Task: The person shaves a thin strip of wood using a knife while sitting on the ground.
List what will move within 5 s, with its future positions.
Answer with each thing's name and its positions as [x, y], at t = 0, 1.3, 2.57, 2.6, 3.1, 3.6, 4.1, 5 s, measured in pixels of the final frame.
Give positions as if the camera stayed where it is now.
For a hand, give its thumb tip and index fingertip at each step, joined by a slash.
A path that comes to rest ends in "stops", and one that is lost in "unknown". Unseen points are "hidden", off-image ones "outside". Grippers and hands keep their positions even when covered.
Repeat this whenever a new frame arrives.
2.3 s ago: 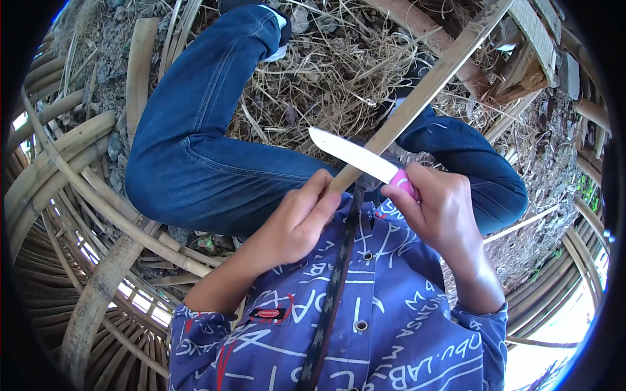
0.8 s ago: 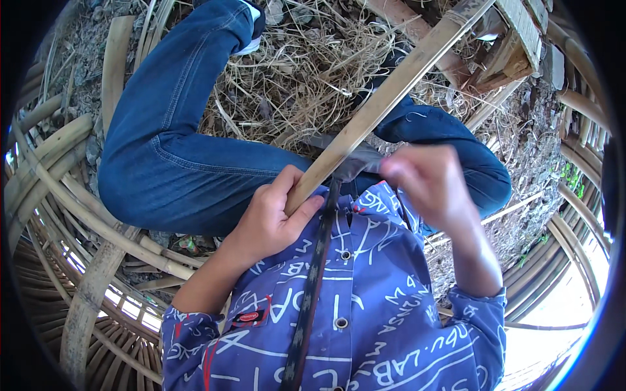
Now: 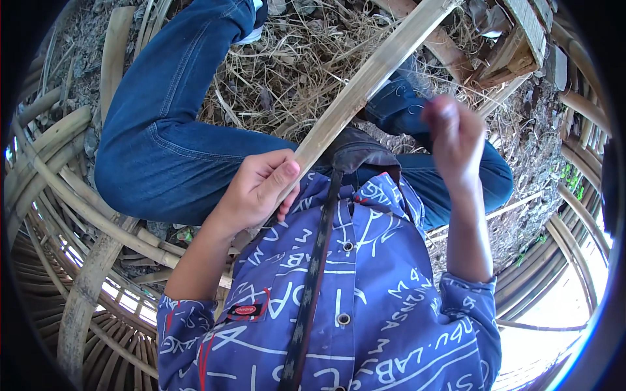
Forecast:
knife with pink handle: [416, 86] [403, 88] [357, 153] [355, 151] [345, 163] [320, 178] [422, 41] [496, 81]
long thin bamboo strip: [350, 100] [356, 106] [367, 102] [367, 100] [374, 105] [374, 113] [363, 85] [403, 31]
left hand: [296, 158]/[300, 184] [292, 186]/[299, 204] [299, 169]/[305, 202] [298, 169]/[305, 201] [301, 192]/[330, 190] [310, 196]/[331, 177] [279, 210]/[293, 190] [385, 71]/[390, 68]
right hand: [410, 112]/[414, 123] [400, 113]/[408, 130] [382, 150]/[390, 154] [395, 134]/[401, 137] [387, 150]/[400, 152] [381, 159]/[395, 164] [447, 70]/[457, 90] [489, 101]/[472, 111]

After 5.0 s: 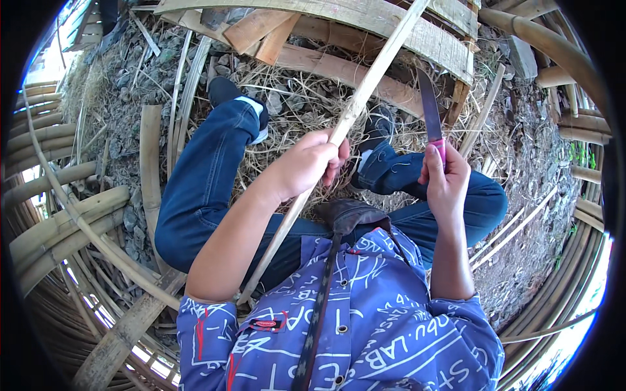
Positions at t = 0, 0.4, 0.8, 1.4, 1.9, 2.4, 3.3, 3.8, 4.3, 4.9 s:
knife with pink handle: [432, 122] [418, 129] [347, 184] [335, 192] [325, 193] [319, 189] [323, 185] [320, 170] [318, 160] [326, 143]
long thin bamboo strip: [345, 122] [350, 124] [349, 135] [339, 158] [334, 165] [331, 171] [331, 167] [325, 163] [321, 154] [318, 156]
left hand: [340, 156]/[344, 152] [333, 159]/[338, 168] [326, 194]/[326, 202] [310, 212]/[314, 234] [315, 199]/[315, 221] [316, 197]/[317, 215] [314, 197]/[319, 212] [315, 186]/[321, 202] [311, 179]/[316, 197] [310, 179]/[316, 195]
right hand: [428, 142]/[423, 156] [415, 151]/[416, 161] [353, 197]/[359, 193] [339, 202]/[347, 207] [332, 210]/[350, 205] [329, 205]/[350, 199] [331, 202]/[356, 198] [329, 183]/[358, 178] [326, 173]/[356, 167] [346, 147]/[345, 173]

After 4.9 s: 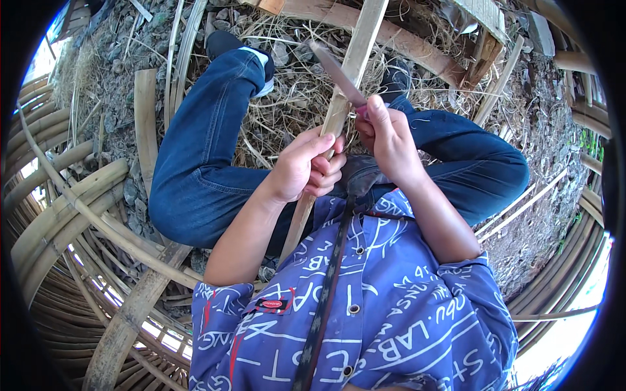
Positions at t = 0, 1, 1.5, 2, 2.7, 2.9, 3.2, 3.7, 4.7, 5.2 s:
knife with pink handle: [348, 88] [338, 103] [349, 92] [350, 97] [379, 82] [346, 114] [346, 116] [341, 120] [350, 117] [345, 117]
long thin bamboo strip: [340, 102] [344, 98] [341, 105] [336, 106] [356, 106] [355, 106] [355, 106] [351, 106] [359, 103] [360, 106]
left hand: [331, 128]/[337, 147] [332, 129]/[341, 146] [330, 126]/[338, 145] [322, 125]/[328, 149] [337, 137]/[344, 159] [336, 135]/[342, 158] [337, 139]/[343, 158] [334, 133]/[339, 156] [348, 138]/[355, 148] [352, 138]/[361, 140]
right hand: [373, 93]/[370, 123] [342, 124]/[369, 123] [359, 104]/[363, 123] [354, 116]/[365, 123] [375, 111]/[389, 113] [351, 136]/[378, 133] [352, 137]/[375, 140] [341, 131]/[376, 125] [363, 137]/[383, 142] [357, 133]/[385, 137]

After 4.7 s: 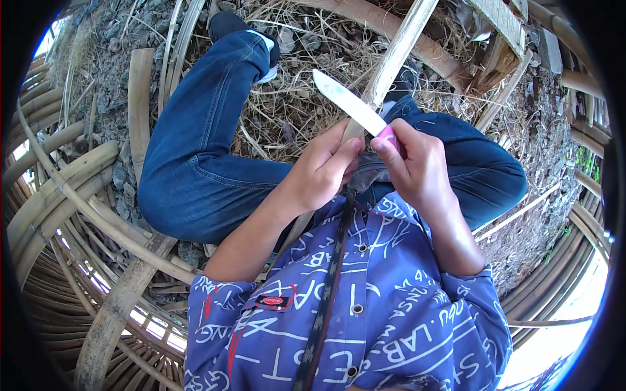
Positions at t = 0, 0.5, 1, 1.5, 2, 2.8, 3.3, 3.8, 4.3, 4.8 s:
knife with pink handle: [362, 113] [356, 113] [371, 112] [367, 104] [385, 89] [379, 96] [431, 37] outside outside hidden
long thin bamboo strip: [372, 100] [373, 104] [380, 104] [379, 100] [380, 108] [381, 115] [393, 120] [413, 102] [428, 86] [438, 79]
left hand: [358, 136]/[364, 146] [363, 136]/[370, 138] [363, 145]/[364, 147] [362, 137]/[362, 137] [366, 139]/[369, 151] [370, 147]/[364, 151] [374, 159]/[365, 164] [368, 166]/[360, 172] [364, 175]/[356, 182] [359, 183]/[351, 191]
right hand: [374, 136]/[392, 142] [368, 132]/[396, 138] [390, 128]/[402, 137] [390, 116]/[413, 127] [397, 106]/[417, 125] [391, 118]/[428, 124] [441, 63]/[473, 77] [480, 18]/[502, 38] outside/[527, 16] unknown

